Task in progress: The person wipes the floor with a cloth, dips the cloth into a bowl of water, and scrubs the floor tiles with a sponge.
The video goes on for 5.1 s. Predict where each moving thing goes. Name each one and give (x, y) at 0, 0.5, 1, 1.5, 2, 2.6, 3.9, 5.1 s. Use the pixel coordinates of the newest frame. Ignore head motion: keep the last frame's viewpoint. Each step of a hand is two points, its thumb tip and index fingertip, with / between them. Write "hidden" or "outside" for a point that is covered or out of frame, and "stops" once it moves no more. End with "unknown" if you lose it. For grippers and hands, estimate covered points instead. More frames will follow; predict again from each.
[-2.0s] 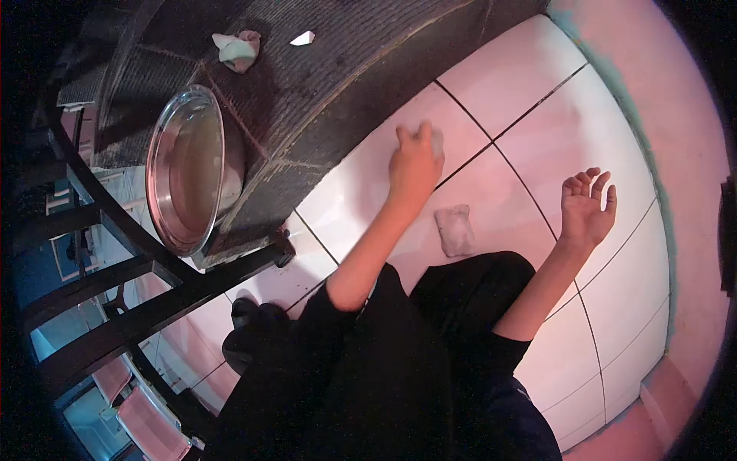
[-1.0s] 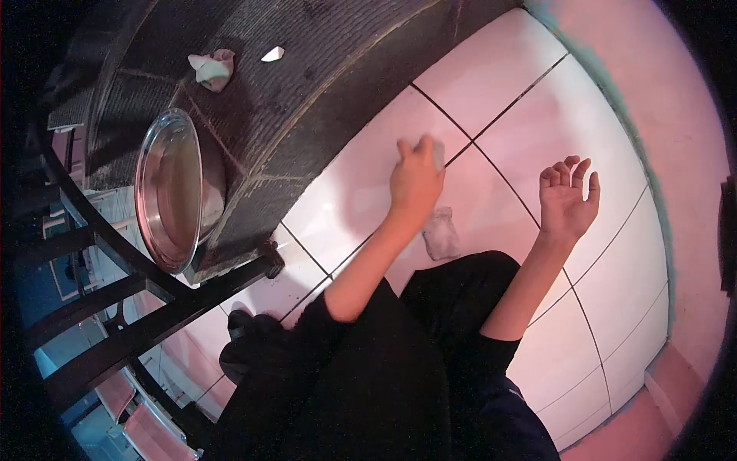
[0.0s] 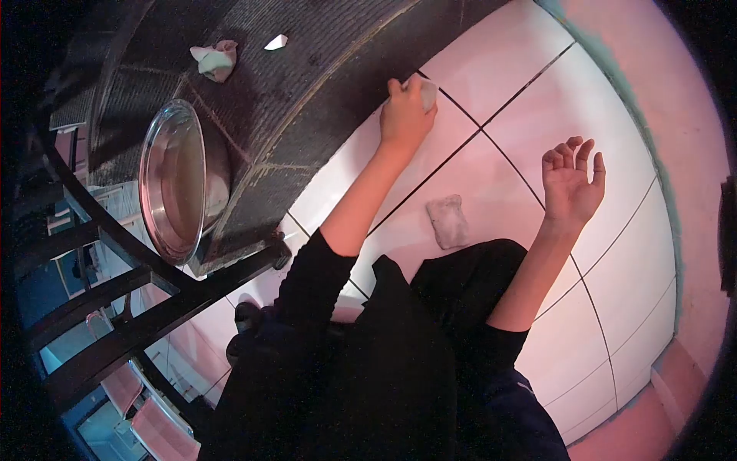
gray-green scrubbing sponge: (426, 93) (414, 115) (410, 124) (404, 142) (400, 139) (375, 147) (411, 107) (407, 145)
left hand: (432, 103)/(417, 82) (421, 122)/(407, 105) (414, 136)/(405, 113) (408, 154)/(400, 131) (408, 147)/(396, 127) (386, 151)/(370, 136) (422, 113)/(407, 96) (414, 148)/(398, 130)
right hand: (596, 152)/(587, 139) (593, 150)/(584, 138) (594, 155)/(586, 146) (595, 155)/(586, 143) (595, 148)/(583, 136) (581, 141)/(568, 129) (565, 126)/(551, 116) (424, 298)/(389, 268)

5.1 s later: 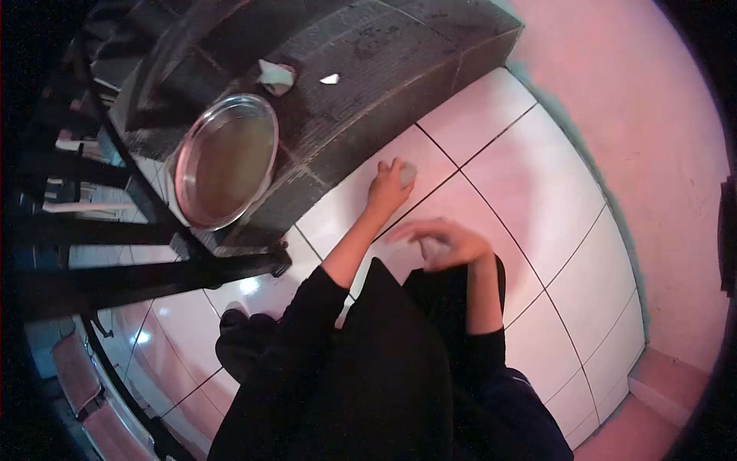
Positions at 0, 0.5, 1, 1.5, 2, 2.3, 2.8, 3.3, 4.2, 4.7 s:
gray-green scrubbing sponge: (407, 174) (336, 243) (334, 251) (334, 248) (367, 184) (364, 182) (397, 154) (396, 164) (421, 139) (411, 155)
left hand: (412, 177)/(401, 162) (344, 245)/(328, 232) (341, 254)/(325, 242) (342, 249)/(326, 240) (377, 187)/(365, 176) (372, 186)/(360, 173) (405, 158)/(393, 147) (403, 168)/(392, 156) (430, 143)/(417, 132) (420, 158)/(405, 148)
right hand: (428, 267)/(402, 243) (548, 424)/(549, 416) (500, 257)/(487, 236) (372, 261)/(384, 248) unknown

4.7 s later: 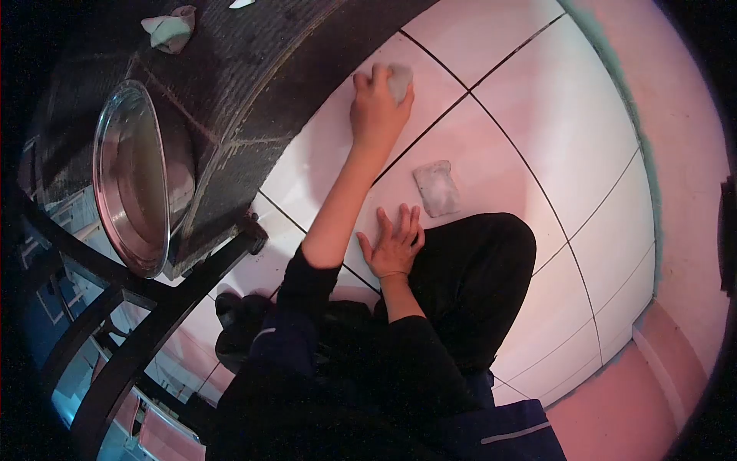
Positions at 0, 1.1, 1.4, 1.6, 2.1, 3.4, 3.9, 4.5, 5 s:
gray-green scrubbing sponge: (397, 81) (377, 125) (384, 86) (363, 133) (380, 113) (374, 131) (382, 107) (397, 84) (404, 61)
left hand: (412, 84)/(388, 71) (393, 128)/(368, 117) (398, 88)/(373, 75) (380, 136)/(356, 123) (389, 117)/(369, 102) (389, 134)/(366, 123) (395, 109)/(373, 98) (410, 86)/(388, 72) (421, 68)/(397, 55)

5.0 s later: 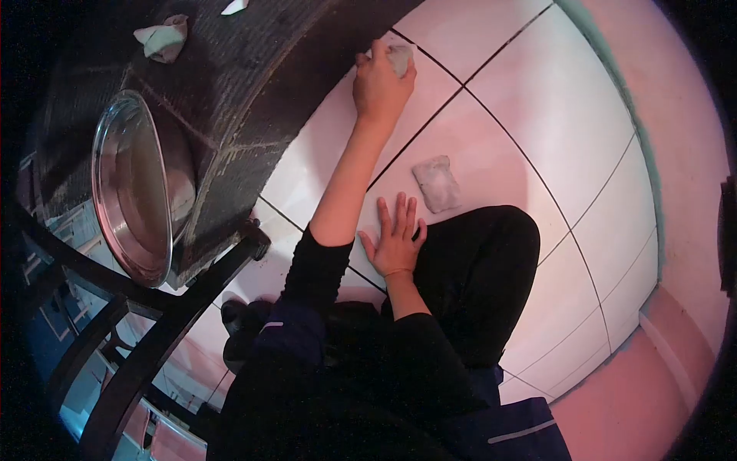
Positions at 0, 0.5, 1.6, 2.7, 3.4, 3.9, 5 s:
gray-green scrubbing sponge: (397, 59) (400, 66) (378, 107) (376, 135) (378, 102) (380, 139) (415, 112)
left hand: (414, 65)/(389, 53) (414, 65)/(390, 54) (392, 111)/(369, 98) (391, 136)/(368, 126) (392, 103)/(367, 90) (395, 137)/(372, 127) (428, 117)/(404, 103)

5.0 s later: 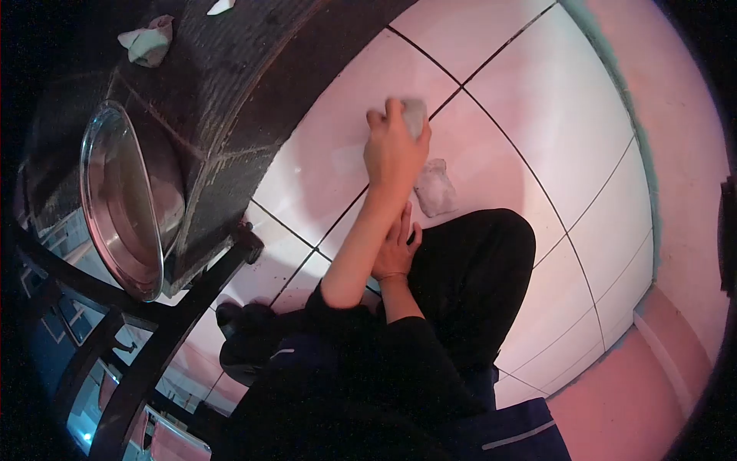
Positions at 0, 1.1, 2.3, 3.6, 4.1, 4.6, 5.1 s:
gray-green scrubbing sponge: (411, 115) (428, 106) (370, 69) (376, 74) (359, 98) (334, 169) (355, 146)
left hand: (425, 121)/(400, 105) (441, 110)/(415, 94) (383, 74)/(357, 63) (392, 80)/(365, 67) (375, 97)/(348, 87) (344, 172)/(321, 167) (370, 148)/(346, 138)

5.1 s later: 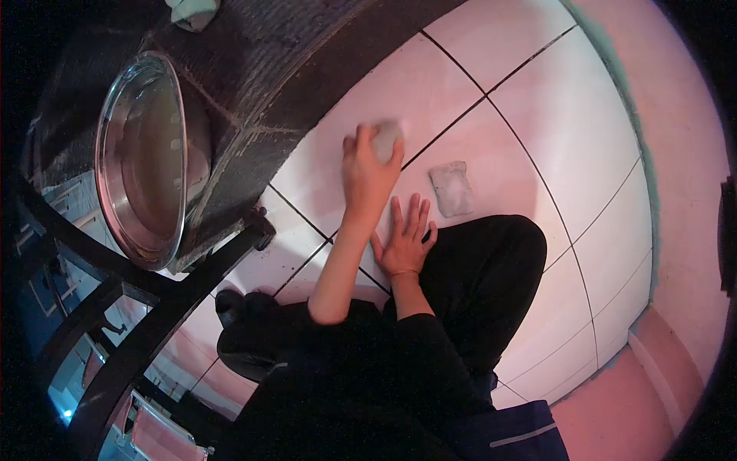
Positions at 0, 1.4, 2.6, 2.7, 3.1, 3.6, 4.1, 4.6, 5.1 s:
gray-green scrubbing sponge: (385, 138) (362, 151) (394, 129) (385, 170) (418, 63) (406, 83) (399, 148) (395, 134) (416, 60)
left hand: (399, 142)/(377, 129) (376, 152)/(354, 143) (411, 133)/(386, 122) (400, 167)/(376, 158) (429, 68)/(407, 55) (421, 84)/(395, 68) (412, 149)/(389, 137) (411, 137)/(388, 125) (429, 63)/(403, 51)

